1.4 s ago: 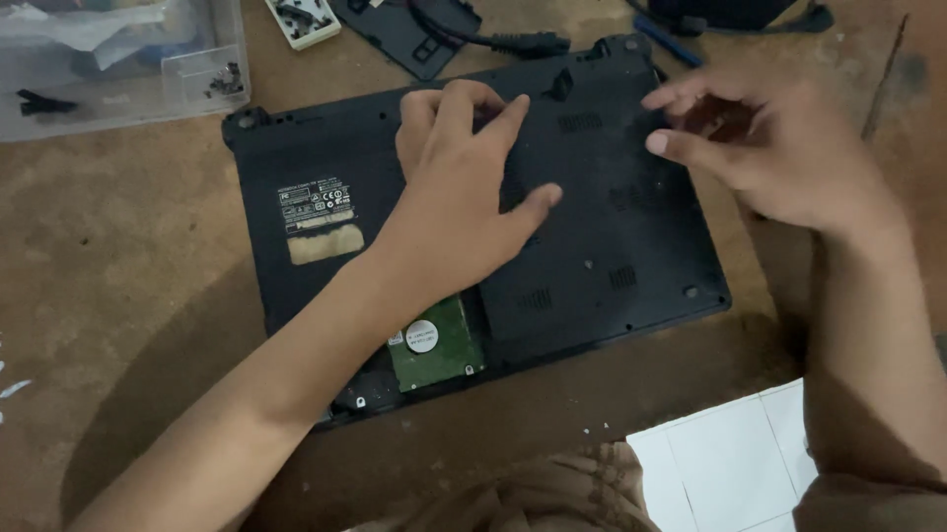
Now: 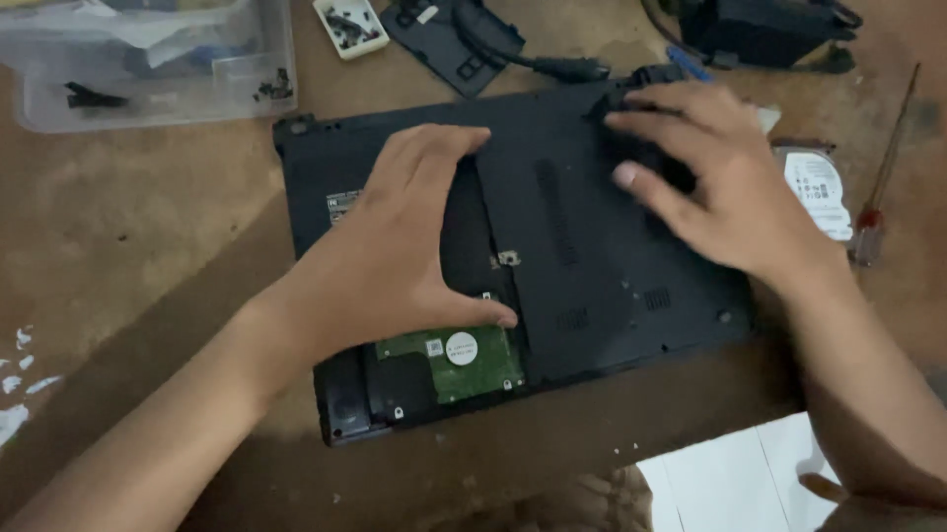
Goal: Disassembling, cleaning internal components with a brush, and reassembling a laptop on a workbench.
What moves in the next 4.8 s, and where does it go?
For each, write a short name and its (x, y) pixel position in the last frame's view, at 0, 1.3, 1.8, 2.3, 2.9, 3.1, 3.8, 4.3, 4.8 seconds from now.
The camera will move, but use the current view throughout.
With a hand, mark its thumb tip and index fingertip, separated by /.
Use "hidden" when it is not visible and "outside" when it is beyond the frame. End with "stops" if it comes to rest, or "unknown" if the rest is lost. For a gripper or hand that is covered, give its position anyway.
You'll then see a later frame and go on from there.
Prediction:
left hand: (519, 325)/(487, 134) (536, 328)/(511, 157) (538, 320)/(509, 157) (522, 313)/(508, 158) (535, 314)/(508, 162) (538, 315)/(510, 163) (554, 343)/(497, 170) (626, 328)/(562, 153) (687, 317)/(655, 147)
right hand: (624, 170)/(613, 116) (601, 251)/(591, 126) (590, 277)/(583, 135) (614, 322)/(564, 233) (560, 321)/(509, 234) (596, 309)/(542, 224) (704, 297)/(660, 166) (682, 308)/(652, 158) (750, 297)/(699, 140)

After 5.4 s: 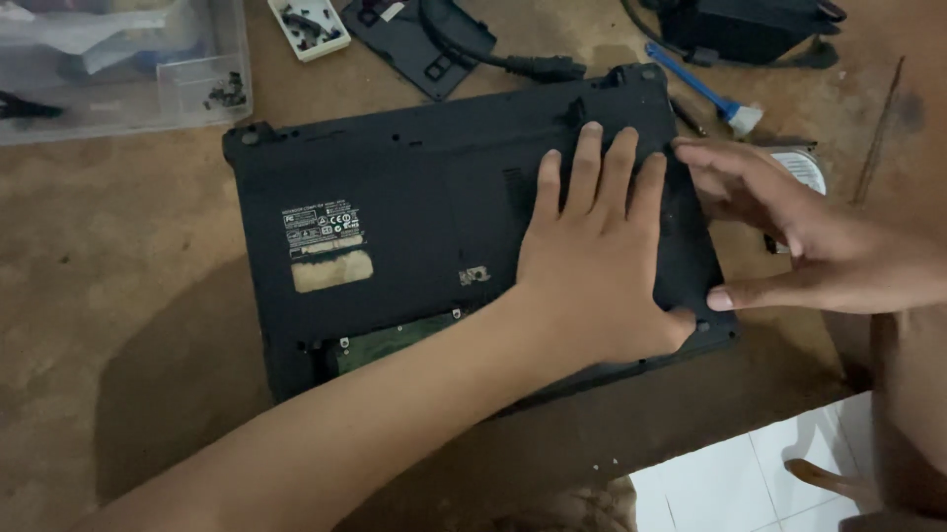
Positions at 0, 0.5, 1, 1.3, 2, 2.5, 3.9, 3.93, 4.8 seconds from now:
small black drive bay cover: (419, 38) (419, 38) (419, 38) (419, 38) (419, 38) (419, 38) (419, 38) (419, 38) (448, 66)
black power cord: (457, 47) (457, 47) (457, 47) (457, 47) (457, 47) (457, 47) outside outside (412, 2)
left hand: (693, 320)/(658, 156) (688, 309)/(661, 158) (590, 321)/(509, 156) (566, 323)/(508, 164) (444, 313)/(456, 273) (424, 305)/(460, 268) (320, 268)/(345, 211) stops
right hand: (716, 300)/(674, 144) (715, 271)/(680, 146) (644, 188)/(648, 95) (615, 164)/(603, 93) (524, 309)/(481, 285) (513, 319)/(469, 282) (475, 39)/(510, 11) (479, 31)/(511, 11) (532, 30)/(533, 48)

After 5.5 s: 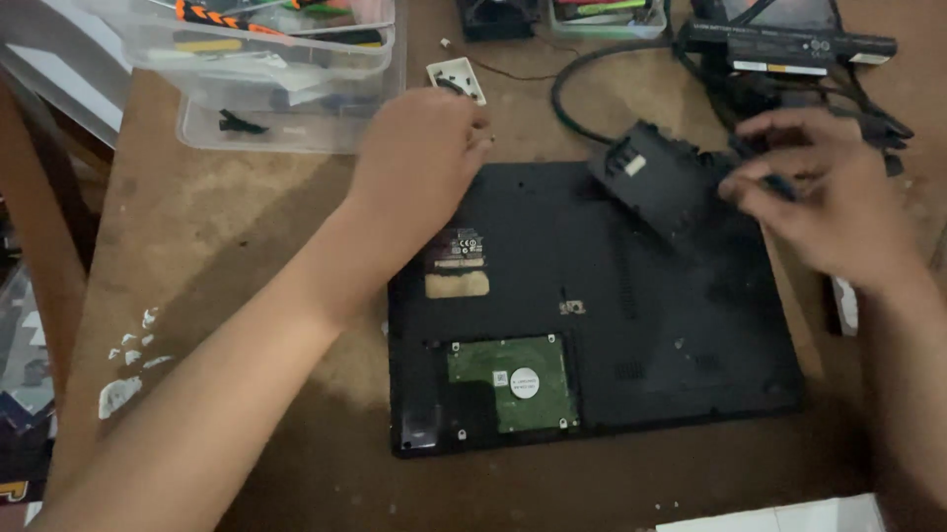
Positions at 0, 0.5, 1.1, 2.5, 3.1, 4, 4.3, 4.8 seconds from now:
small black drive bay cover: (660, 180) (687, 191) (660, 162) (536, 228) (555, 226) (554, 214) (559, 219) (566, 217)
blue brush with white bristles: (769, 174) (769, 174) hidden (831, 148) (595, 302) (626, 224) (705, 148) (700, 183)
left hand: (483, 139)/(472, 153) (462, 91)/(452, 88) (614, 161)/(586, 132) (490, 163)/(564, 135) (519, 173)/(575, 179) (519, 158)/(588, 154) (519, 164)/(590, 151) (538, 162)/(595, 122)
right hand: (731, 189)/(730, 182) (758, 199)/(762, 191) (723, 173)/(725, 185) (850, 171)/(854, 152) (554, 311)/(576, 307) (589, 234)/(603, 220) (646, 159)/(678, 144) (643, 195)/(659, 187)

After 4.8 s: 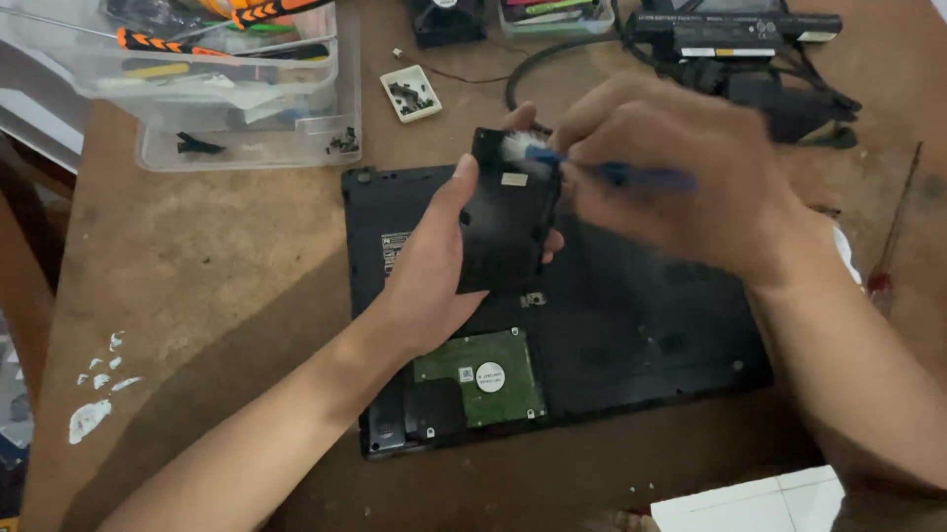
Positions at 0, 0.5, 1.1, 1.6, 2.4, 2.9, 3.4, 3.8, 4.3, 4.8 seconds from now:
blue brush with white bristles: (599, 167) (578, 233) (555, 296) (601, 274) (598, 198) (531, 291) (575, 190) (656, 112) (624, 182) (545, 254)
left hand: (466, 160)/(528, 118) (460, 157)/(520, 116) (460, 157)/(526, 111) (461, 160)/(523, 119) (459, 157)/(516, 114) (460, 158)/(536, 159) (471, 169)/(534, 160) (468, 163)/(527, 113) (459, 159)/(512, 106) (457, 160)/(513, 112)
right hand: (569, 184)/(583, 175) (558, 254)/(567, 251) (541, 300)/(540, 299) (590, 302)/(575, 289) (587, 220)/(571, 206) (512, 296)/(514, 299) (555, 208)/(555, 197) (624, 110)/(626, 97) (605, 187)/(612, 198) (525, 264)/(518, 267)

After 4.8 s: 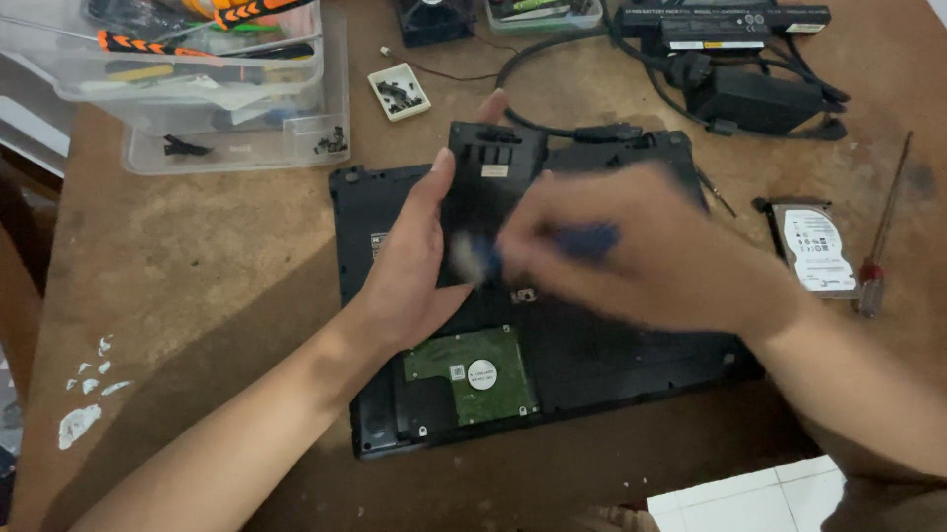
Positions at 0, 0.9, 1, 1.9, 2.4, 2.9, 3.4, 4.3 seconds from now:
small black drive bay cover: (488, 204) (484, 204) (491, 206) (489, 208) (491, 211) (476, 204) (502, 210) (512, 216)
blue brush with white bristles: (533, 248) (574, 215) (611, 152) (575, 192) (548, 169) (522, 265) (565, 219) (661, 121)
left hand: (444, 156)/(501, 108) (444, 151)/(497, 96) (442, 155)/(502, 102) (446, 154)/(509, 107) (447, 161)/(507, 115) (442, 155)/(519, 164) (456, 166)/(477, 123) (461, 217)/(434, 199)
right hand: (513, 259)/(506, 262) (565, 224)/(571, 229) (584, 148)/(586, 146) (544, 183)/(541, 202) (531, 177)/(523, 164) (497, 285)/(495, 289) (548, 231)/(539, 231) (573, 259)/(552, 180)

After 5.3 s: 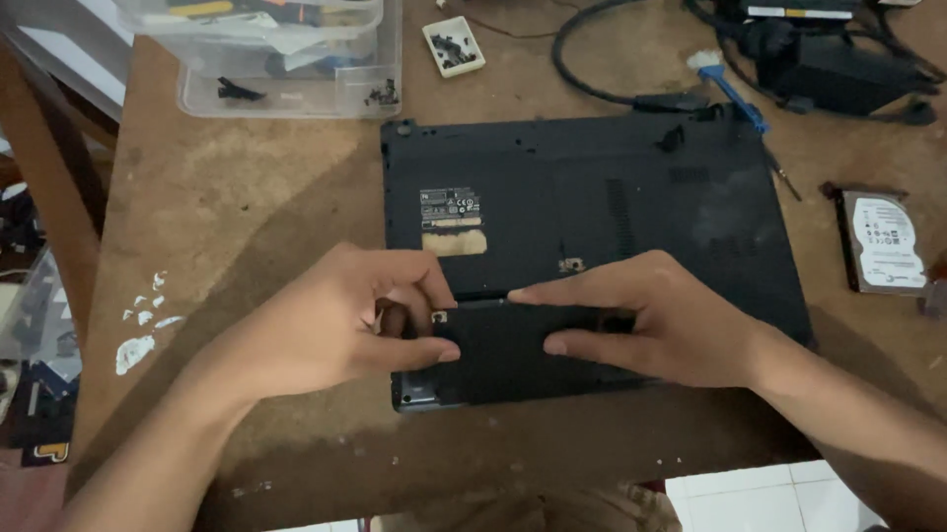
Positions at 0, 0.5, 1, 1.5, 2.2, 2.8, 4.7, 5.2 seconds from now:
small white screw tray: (453, 46) (453, 46) (453, 46) (453, 46) (454, 49) (538, 118) (575, 263) (575, 263)
small metal precision screwdriver: (783, 176) (783, 176) (783, 176) hidden hidden (886, 97) (833, 123) (833, 123)
long black laptop battery: (802, 4) (802, 4) (802, 4) (802, 4) (802, 4) (802, 4) outside hidden
left hand: (459, 355)/(443, 336) (449, 353)/(424, 335) (444, 371)/(428, 328) (430, 258)/(419, 243) (470, 73)/(438, 22) (553, 160)/(540, 53) (504, 154)/(496, 112) (501, 154)/(493, 114)
right hand: (555, 346)/(511, 292) (554, 355)/(517, 294) (546, 395)/(518, 319) (763, 177)/(761, 147) (775, 157)/(768, 136) (866, 99)/(885, 71) (782, 12)/outside unknown

